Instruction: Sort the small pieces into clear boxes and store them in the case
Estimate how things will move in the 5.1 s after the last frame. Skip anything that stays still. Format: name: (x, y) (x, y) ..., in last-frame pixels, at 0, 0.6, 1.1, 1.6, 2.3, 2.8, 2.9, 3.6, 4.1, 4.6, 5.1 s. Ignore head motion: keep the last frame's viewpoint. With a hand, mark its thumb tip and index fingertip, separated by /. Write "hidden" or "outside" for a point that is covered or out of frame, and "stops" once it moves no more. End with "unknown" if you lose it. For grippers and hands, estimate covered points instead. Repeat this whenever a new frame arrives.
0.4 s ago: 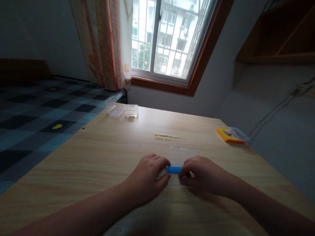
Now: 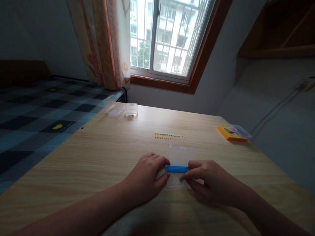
small blue piece: (181, 180) hidden hidden hidden (191, 174) (191, 174) (192, 175) (192, 178) (193, 180) (188, 181) (188, 178)
right hand: (191, 182)/(180, 185) (195, 182)/(196, 191) (195, 177)/(197, 185) (195, 174)/(194, 180) (194, 173)/(193, 179) (195, 172)/(195, 179) (196, 174)/(196, 181) (195, 183)/(195, 190) (197, 180)/(200, 189) (197, 185)/(194, 190) (197, 182)/(195, 188)

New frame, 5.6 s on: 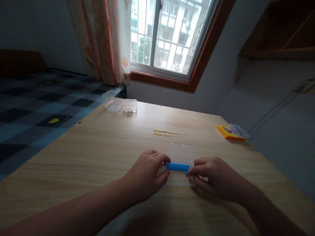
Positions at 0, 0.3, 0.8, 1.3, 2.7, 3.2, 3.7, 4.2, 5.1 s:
right hand: (195, 178)/(191, 182) (194, 179)/(189, 183) (195, 174)/(196, 182) (195, 172)/(194, 178) (194, 174)/(197, 181) stops

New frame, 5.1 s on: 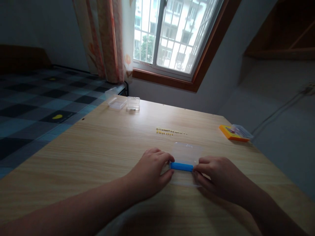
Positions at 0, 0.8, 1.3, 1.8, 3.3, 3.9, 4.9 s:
left hand: (170, 172)/(175, 165) (170, 172)/(175, 166) (171, 172)/(175, 165) (171, 172)/(175, 166) (171, 172)/(175, 167) (169, 170)/(170, 165) (167, 174)/(176, 159)
right hand: (198, 174)/(201, 182) (200, 172)/(198, 178) (198, 172)/(197, 178) (198, 172)/(196, 176) (199, 171)/(193, 174) (204, 144)/(193, 138) (199, 188)/(187, 170)

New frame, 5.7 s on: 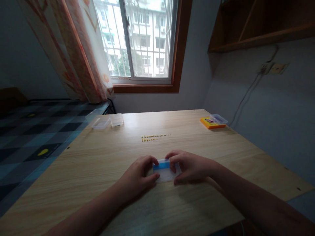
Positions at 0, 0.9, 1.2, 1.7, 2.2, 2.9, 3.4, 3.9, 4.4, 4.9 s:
clear plastic box with blue pieces: (165, 170) (168, 173) (175, 165) (210, 124) (207, 119) (206, 117) (207, 117) (211, 118) stops
left hand: (157, 175)/(158, 167) (158, 170)/(158, 164) (154, 157)/(155, 155) (155, 162)/(156, 157) (153, 164)/(155, 158) (151, 166)/(155, 159) (152, 165)/(155, 159) (152, 165)/(155, 159) (152, 165)/(155, 159) (154, 170)/(159, 170)
right hand: (177, 188)/(175, 175) (179, 183)/(171, 168) (183, 172)/(177, 156) (210, 128)/(212, 121) (208, 120)/(211, 116) (207, 121)/(212, 118) (201, 129)/(204, 118) (208, 136)/(211, 131) (213, 131)/(217, 127) (207, 139)/(209, 133)

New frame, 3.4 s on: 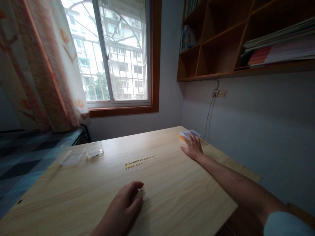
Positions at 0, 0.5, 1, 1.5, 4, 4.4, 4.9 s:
left hand: (140, 196)/(143, 188) (141, 195)/(143, 188) (141, 196)/(143, 188) (143, 201)/(148, 200) (80, 144)/(79, 141) (73, 167)/(70, 161) (79, 169)/(72, 166)
right hand: (183, 146)/(183, 135) (189, 151)/(191, 147) (193, 146)/(196, 142) (189, 155)/(190, 148) (165, 164)/(165, 152) unknown

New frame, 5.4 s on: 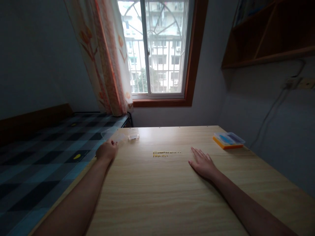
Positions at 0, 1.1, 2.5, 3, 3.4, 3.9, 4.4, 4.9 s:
empty clear hinged box: (113, 137) (186, 171) (185, 176) stops
left hand: (117, 142)/(113, 144) (178, 186)/(174, 186) (150, 152)/(150, 153) (150, 151)/(148, 152) (151, 152)/(148, 153) (173, 175)/(175, 177) (177, 179)/(179, 180) (171, 183)/(177, 175)
right hand: (191, 160)/(192, 149) (205, 152)/(204, 156) (206, 149)/(203, 153) (206, 149)/(202, 154) (205, 149)/(202, 155) (207, 148)/(204, 154) (204, 162)/(201, 170) (187, 186)/(180, 189)

